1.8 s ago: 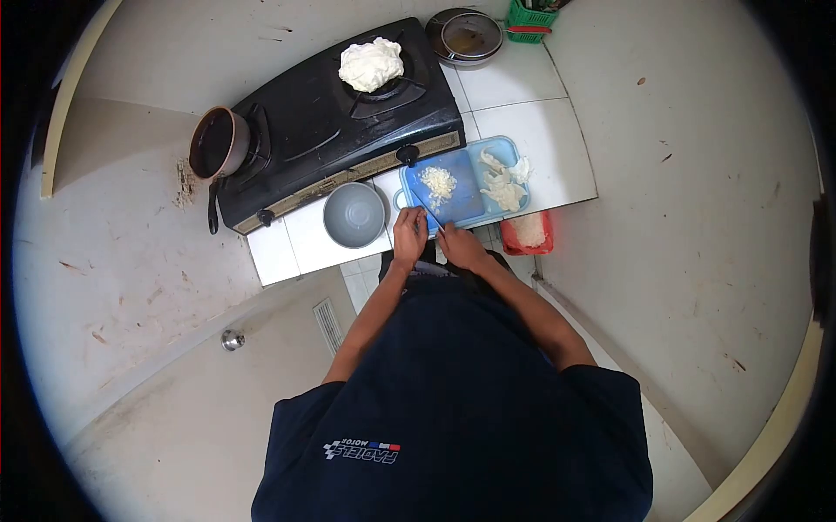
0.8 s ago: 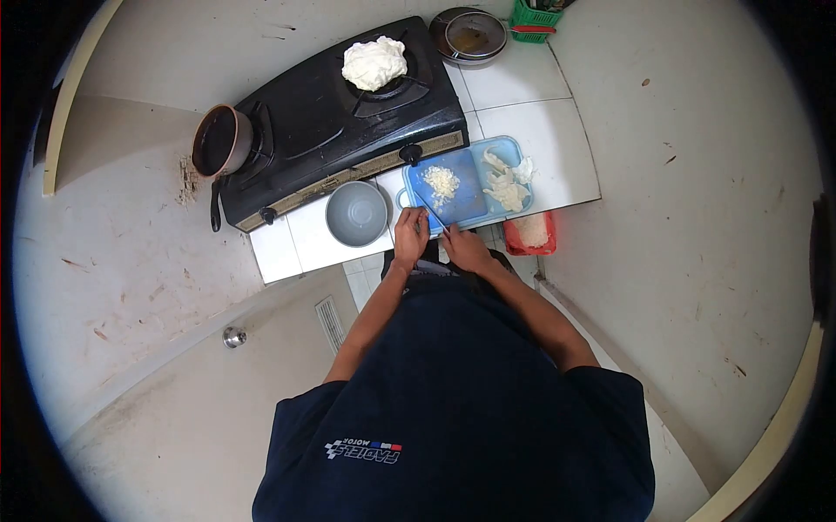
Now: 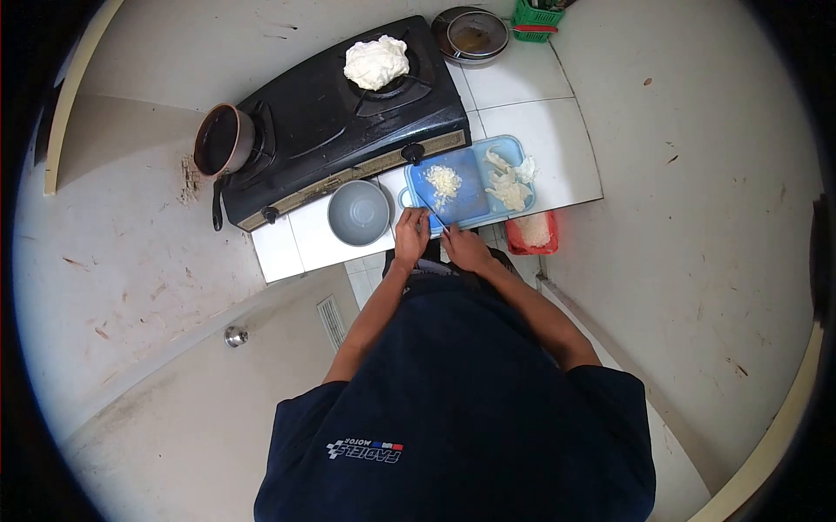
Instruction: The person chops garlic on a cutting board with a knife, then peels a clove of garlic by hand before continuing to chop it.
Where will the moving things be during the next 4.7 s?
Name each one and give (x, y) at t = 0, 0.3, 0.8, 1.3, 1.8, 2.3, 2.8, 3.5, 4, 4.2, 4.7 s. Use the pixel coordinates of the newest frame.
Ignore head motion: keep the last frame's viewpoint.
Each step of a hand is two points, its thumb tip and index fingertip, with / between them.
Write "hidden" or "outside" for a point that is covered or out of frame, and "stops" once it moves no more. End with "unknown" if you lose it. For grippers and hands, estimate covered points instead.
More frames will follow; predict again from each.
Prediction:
red-handled kitchen knife: (439, 221) (438, 221) (439, 222) (440, 224) (442, 228) (449, 214) (451, 190) (492, 211) (502, 253) (502, 259) (502, 266)
left hand: (424, 216)/(427, 211) (426, 216)/(427, 211) (426, 217)/(426, 213) (422, 221)/(425, 215) (422, 236)/(424, 219) (420, 241)/(423, 226) (441, 219)/(442, 191) (435, 207)/(445, 171) (473, 195)/(490, 172) (502, 185)/(515, 173) (523, 185)/(534, 178)
right hand: (443, 238)/(454, 234) (440, 234)/(451, 229) (444, 238)/(454, 233) (445, 237)/(456, 232) (446, 240)/(457, 232) (455, 226)/(466, 220) (466, 203)/(475, 197) (500, 231)/(508, 227) (494, 267)/(502, 273) (492, 272)/(498, 279) (489, 280)/(492, 287)

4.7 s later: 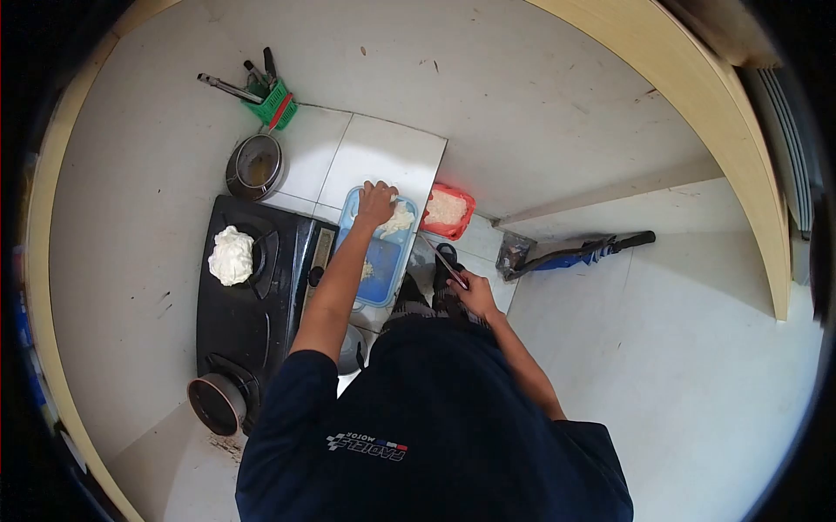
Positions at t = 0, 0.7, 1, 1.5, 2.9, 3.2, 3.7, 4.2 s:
red-handled kitchen knife: (445, 264) (435, 254) (414, 210) (381, 208) (376, 243) (383, 251) (401, 266) (406, 268)
white vegetable piece (garlic or cabbage): (377, 202) (365, 216) (387, 237) (378, 247) (385, 265) stops
left hand: (394, 205)/(394, 192) (371, 216)/(369, 204) (378, 236)/(376, 222) (374, 259)/(367, 252) (386, 273)/(380, 272) (380, 274)/(375, 272) stops
right hand: (449, 282)/(458, 282) (431, 265)/(437, 267) (403, 236)/(404, 235) (382, 244)/(382, 233) (383, 260)/(385, 249) (391, 259)/(394, 250) (421, 273)/(428, 264) (420, 276)/(428, 265)

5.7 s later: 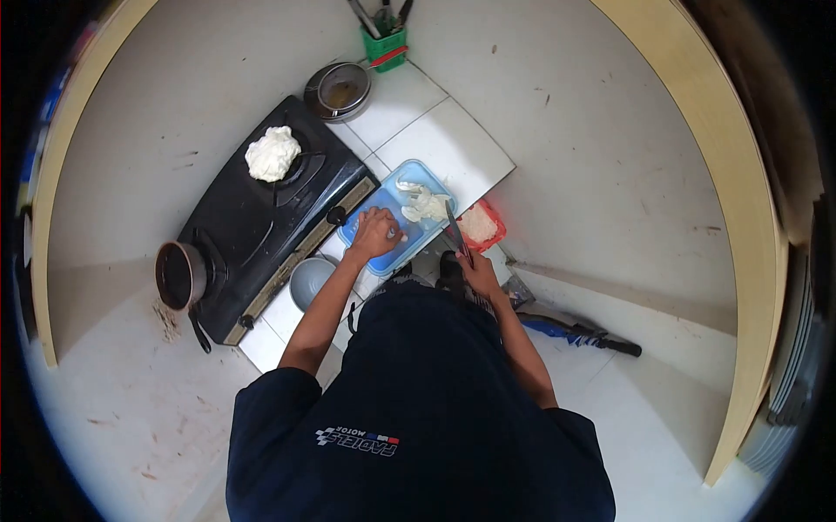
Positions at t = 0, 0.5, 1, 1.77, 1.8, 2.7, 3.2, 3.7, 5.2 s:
red-handled kitchen knife: (458, 235) (467, 262) (460, 262) (414, 220) (412, 219) (402, 220) stops
white vegetable piece (garlic or cabbage): (393, 232) (413, 215) (408, 205) (378, 229) (376, 230) (377, 233) (386, 238) (382, 243) (385, 267)
left hand: (398, 235)/(395, 234) (411, 221)/(412, 207) (413, 213)/(417, 196) (369, 232)/(373, 221) (367, 233)/(370, 222) (366, 234)/(376, 227) (372, 233)/(385, 234) (380, 245)/(386, 239) (381, 269)/(384, 259)
right hand: (458, 253)/(462, 254) (462, 280)/(461, 288) (454, 280)/(454, 289) (416, 236)/(427, 232) (415, 235)/(426, 230) (417, 237)/(426, 228) (391, 241)/(389, 229) (387, 247)/(387, 240) (395, 269)/(391, 259)

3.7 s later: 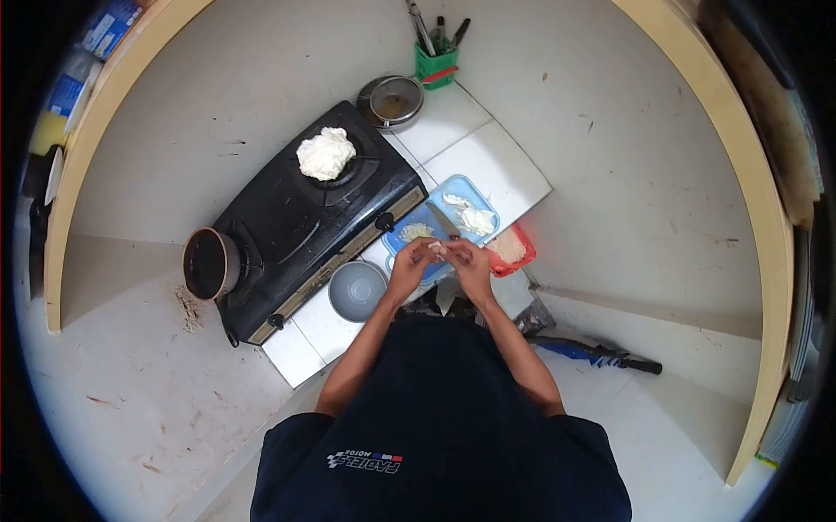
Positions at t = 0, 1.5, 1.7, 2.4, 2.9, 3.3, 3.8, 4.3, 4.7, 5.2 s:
white vegetable piece (garlic or cabbage): (438, 248) (439, 271) (439, 272) (443, 272) (440, 274) (441, 272) (440, 278) (437, 272) (440, 263) (442, 262)
left hand: (437, 249)/(441, 244) (436, 273)/(439, 263) (436, 274)/(435, 264) (438, 275)/(439, 271) (436, 272)/(437, 267) (443, 284)/(442, 266) (436, 285)/(439, 273) (434, 278)/(436, 265) (433, 268)/(433, 254) (436, 262)/(435, 251)
right hand: (443, 252)/(442, 245) (450, 273)/(445, 264) (448, 275)/(444, 266) (446, 278)/(446, 270) (444, 281)/(443, 267) (443, 278)/(445, 269) (445, 282)/(449, 279) (441, 280)/(444, 277) (439, 274)/(441, 258) (443, 267)/(443, 256)

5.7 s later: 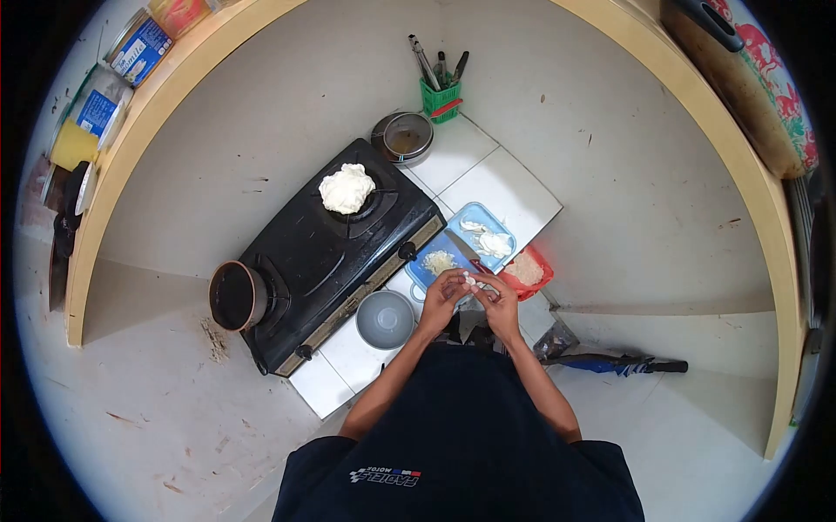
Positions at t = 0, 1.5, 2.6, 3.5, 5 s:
white vegetable piece (garlic or cabbage): (470, 282) (470, 284) (468, 285) (465, 284) (440, 296)
left hand: (467, 286)/(464, 271) (469, 289)/(463, 280) (468, 287)/(466, 280) (464, 286)/(462, 279) (444, 298)/(440, 293)
right hand: (473, 289)/(472, 277) (472, 288)/(472, 277) (471, 288)/(472, 280) (471, 289)/(466, 281) (496, 282)/(499, 277)

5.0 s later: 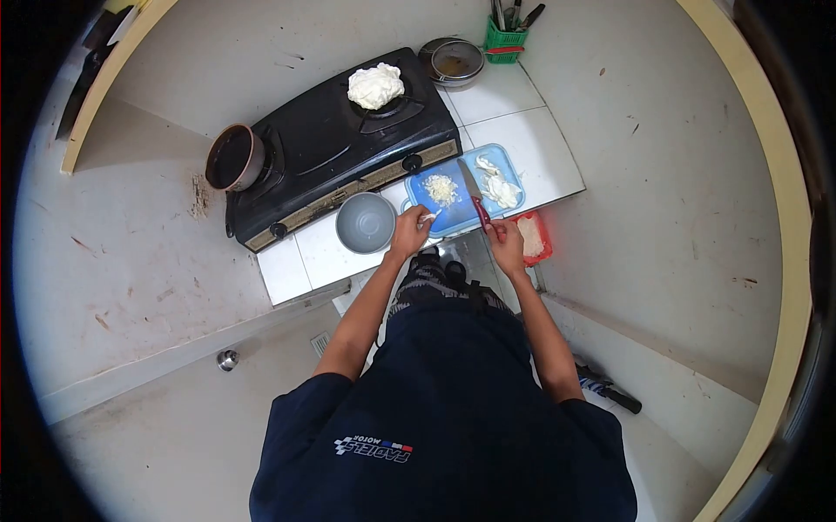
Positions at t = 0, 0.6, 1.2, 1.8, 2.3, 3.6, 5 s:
red-handled kitchen knife: (474, 194) (474, 194) (474, 194) (474, 194) (474, 194) (474, 213) (452, 225)
white vegetable piece (garlic or cabbage): (427, 218) (434, 216) (446, 222) (437, 231) (425, 210) stops
left hand: (431, 221)/(428, 215) (438, 218)/(436, 213) (448, 228)/(443, 215) (442, 232)/(439, 227) (428, 213)/(426, 206) stops
right hand: (489, 227)/(494, 223) (480, 225)/(488, 213) (456, 221)/(454, 215) (470, 223)/(471, 218) (476, 218)/(486, 205) (480, 234)/(484, 228) (452, 239)/(463, 235)

